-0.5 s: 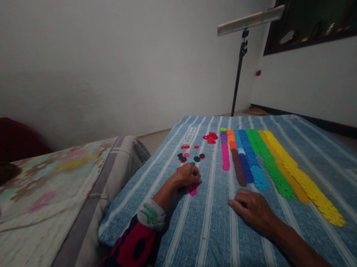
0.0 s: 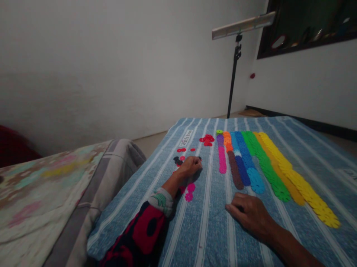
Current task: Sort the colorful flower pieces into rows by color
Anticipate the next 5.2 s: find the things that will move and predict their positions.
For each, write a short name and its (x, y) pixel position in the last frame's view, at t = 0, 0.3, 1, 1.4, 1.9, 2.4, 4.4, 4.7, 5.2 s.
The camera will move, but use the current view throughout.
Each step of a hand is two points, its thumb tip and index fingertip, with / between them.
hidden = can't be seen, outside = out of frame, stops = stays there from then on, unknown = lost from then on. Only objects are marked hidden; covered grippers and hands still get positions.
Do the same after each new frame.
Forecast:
left hand: (200, 167)/(200, 170) (206, 153)/(207, 156) (207, 158)/(207, 161) (205, 233)/(200, 233) (200, 257)/(200, 255) (198, 197)/(193, 202) (168, 158)/(171, 158) (170, 159)/(172, 159) (172, 167)/(174, 167)

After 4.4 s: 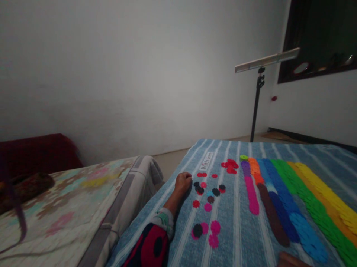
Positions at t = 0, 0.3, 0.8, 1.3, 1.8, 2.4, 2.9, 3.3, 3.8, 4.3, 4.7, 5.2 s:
pink flower piece: (208, 208) (208, 208) (208, 208) (208, 208) (211, 207) (217, 221) (219, 222) (220, 223) (224, 230) (255, 214) (258, 207) (257, 210)
left hand: (190, 179)/(193, 180) (192, 181)/(195, 182) (195, 191)/(197, 191) (209, 204)/(207, 204) (214, 210)/(206, 206) (215, 225)/(217, 221) (217, 226)/(214, 223) (216, 231)/(218, 226) (225, 234)/(218, 226) (251, 214)/(247, 211) (255, 207)/(256, 205) (251, 210)/(251, 205)

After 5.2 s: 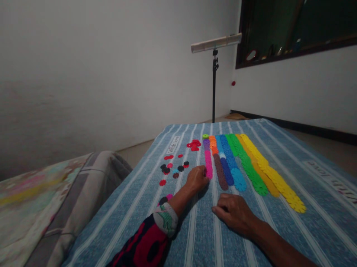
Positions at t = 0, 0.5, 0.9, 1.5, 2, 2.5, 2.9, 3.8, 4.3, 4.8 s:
pink flower piece: (180, 198) (180, 198) (180, 198) (180, 197) (176, 206) (177, 208) (187, 200) (210, 178) (211, 179) hidden
pink flower piece: (177, 208) (177, 208) (177, 208) (177, 208) (177, 210) (177, 213) (187, 203) (211, 180) (211, 180) hidden
left hand: (206, 178)/(206, 175) (200, 176)/(201, 173) (166, 197)/(167, 195) (178, 202)/(179, 201) (174, 206)/(173, 205) (173, 212)/(175, 211) (186, 201)/(184, 200) (207, 176)/(208, 175) (209, 182)/(208, 179) (170, 197)/(170, 196)

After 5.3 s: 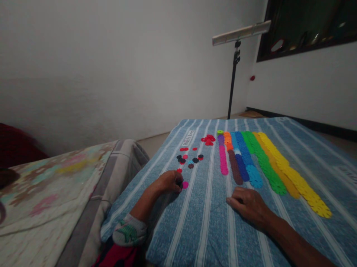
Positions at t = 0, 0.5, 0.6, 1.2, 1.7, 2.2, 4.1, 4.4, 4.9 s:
black flower piece: (180, 185) (181, 180) (179, 175) stops
pink flower piece: (179, 188) (179, 188) (179, 188) (181, 188) (186, 187) (190, 185) (224, 174) (224, 174) hidden
pink flower piece: (185, 185) (185, 185) (185, 185) (185, 185) (187, 184) (190, 183) (224, 172) (224, 172) hidden
left hand: (178, 191)/(180, 189) (175, 182)/(177, 180) (174, 184)/(175, 182) (180, 188)/(179, 189) (183, 188)/(186, 187) (191, 186)/(187, 186) (186, 157)/(187, 158) (182, 159)/(184, 160) (190, 165)/(189, 166)

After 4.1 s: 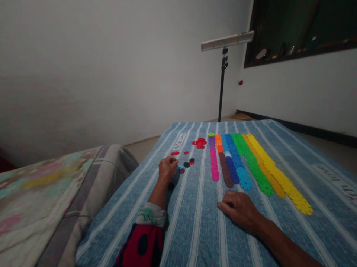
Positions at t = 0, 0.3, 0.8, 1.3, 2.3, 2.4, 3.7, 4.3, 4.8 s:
light blue flower piece: (181, 166) (181, 166) (182, 166) (183, 165) (223, 144) (223, 145) (226, 145) hidden hidden
left hand: (177, 162)/(178, 163) (173, 165)/(175, 165) (182, 170)/(181, 171) (181, 168)/(181, 167) (219, 148)/(223, 147) (220, 148)/(223, 147) (221, 148)/(227, 148) (217, 145)/(221, 144) (185, 157)/(188, 157)
right hand: (221, 202)/(230, 215) (221, 204)/(231, 216) (220, 204)/(230, 216) (219, 202)/(227, 213) (213, 206)/(219, 211) (213, 206)/(219, 211) (213, 205)/(220, 210) (215, 205)/(221, 211) (216, 202)/(225, 213)

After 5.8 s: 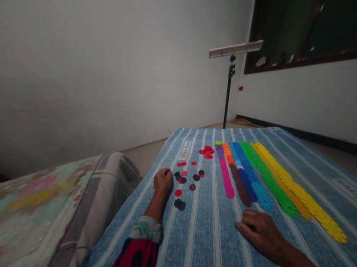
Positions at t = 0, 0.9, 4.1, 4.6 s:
red flower piece: (180, 165) (180, 165) (186, 162) (194, 163)
left hand: (171, 172)/(172, 170) (180, 183)/(182, 179) (185, 164)/(184, 162) (192, 165)/(191, 163)

